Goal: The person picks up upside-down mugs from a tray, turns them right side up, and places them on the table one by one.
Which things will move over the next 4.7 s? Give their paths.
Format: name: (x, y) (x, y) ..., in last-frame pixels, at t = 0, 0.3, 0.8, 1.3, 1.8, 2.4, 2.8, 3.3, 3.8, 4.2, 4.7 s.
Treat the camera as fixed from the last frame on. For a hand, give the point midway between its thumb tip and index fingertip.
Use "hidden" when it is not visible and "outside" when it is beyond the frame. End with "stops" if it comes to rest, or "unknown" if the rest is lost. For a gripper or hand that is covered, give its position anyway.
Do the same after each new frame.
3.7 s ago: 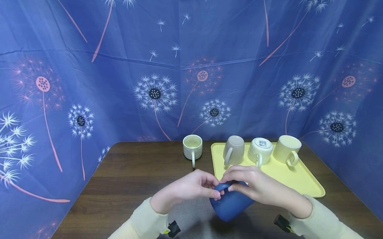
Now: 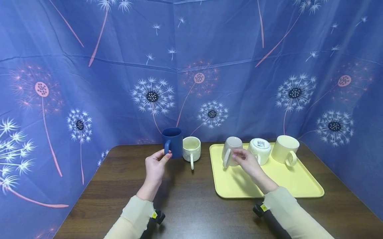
dark blue mug: (172, 143) (168, 144) (164, 145) (165, 147) (165, 148) stops
left hand: (173, 153) (170, 152) (169, 151) (169, 153) (169, 157) (170, 165) (170, 164) (168, 165) stops
right hand: (237, 155) (236, 155) (234, 158) (232, 160) (232, 161) (231, 162) (229, 163) (232, 165) (235, 166) (237, 165) (238, 163)

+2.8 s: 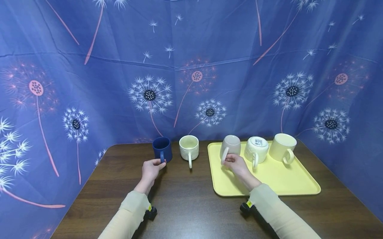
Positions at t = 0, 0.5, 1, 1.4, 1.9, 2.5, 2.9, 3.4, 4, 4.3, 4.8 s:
tall gray-beige mug: (230, 149) (230, 151) (231, 151) (231, 151) (232, 152) (233, 154) (233, 155) (234, 157) (232, 160) (230, 162) (227, 166)
left hand: (168, 163) (166, 164) (165, 164) (162, 162) (165, 162) (172, 162) (176, 160) (181, 160) (185, 160) (187, 160) (191, 160)
right hand: (227, 162) (230, 164) (233, 164) (235, 163) (236, 161) (237, 158) (239, 157) (240, 156) (241, 158) (240, 161) (238, 164)

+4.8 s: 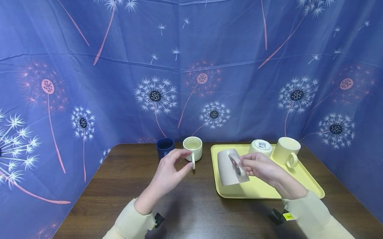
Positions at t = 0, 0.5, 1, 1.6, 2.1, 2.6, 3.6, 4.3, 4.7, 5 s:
tall gray-beige mug: (231, 167) (229, 171) (226, 178) (223, 190) (221, 194) (221, 197) (215, 193) (214, 189) stops
left hand: (195, 160) (204, 164) (214, 168) (221, 174) (224, 180) (224, 183) (216, 179) (213, 176) stops
right hand: (242, 165) (241, 171) (239, 176) (233, 184) (231, 185) (231, 186) (225, 177) (228, 174) (226, 176) (225, 175)

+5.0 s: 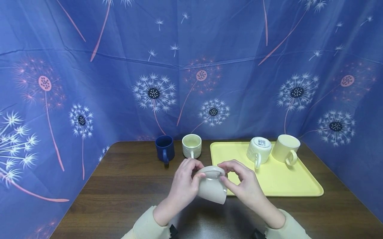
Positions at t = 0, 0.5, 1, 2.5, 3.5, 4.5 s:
tall gray-beige mug: (211, 186) (214, 186) (218, 186) (222, 197) (222, 198) (213, 184)
left hand: (209, 173) (210, 174) (211, 177) (215, 186) (218, 189) (210, 183)
right hand: (223, 174) (224, 172) (225, 170) (220, 181) (219, 183) (226, 173)

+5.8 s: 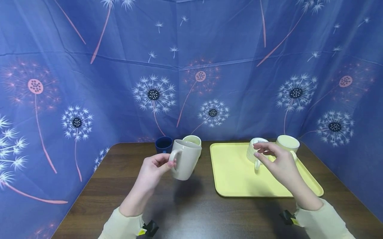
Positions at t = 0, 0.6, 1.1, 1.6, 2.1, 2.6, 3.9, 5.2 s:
tall gray-beige mug: (186, 159) (166, 148) (153, 144) (144, 144) (140, 143) (140, 145) (143, 146) (140, 150)
left hand: (178, 163) (161, 154) (150, 149) (141, 149) (138, 147) (139, 147) (141, 149) (138, 163)
right hand: (260, 151) (267, 153) (267, 159) (267, 164) (263, 165) stops

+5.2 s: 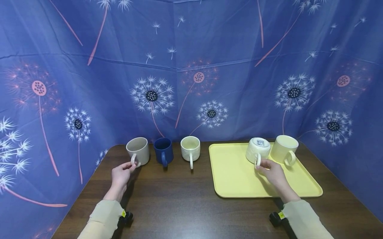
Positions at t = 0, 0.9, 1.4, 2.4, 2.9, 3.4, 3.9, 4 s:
white textured mug with label on base: (258, 151) (259, 150) (259, 151) (255, 157) (254, 160) (253, 163) (250, 167) (250, 168)
left hand: (136, 165) (134, 165) (133, 167) (148, 170) (157, 169) (167, 168) (179, 165) (181, 165)
right hand: (263, 166) (264, 159) (264, 158) (265, 155) (265, 154) (264, 154) (261, 155) (260, 156)

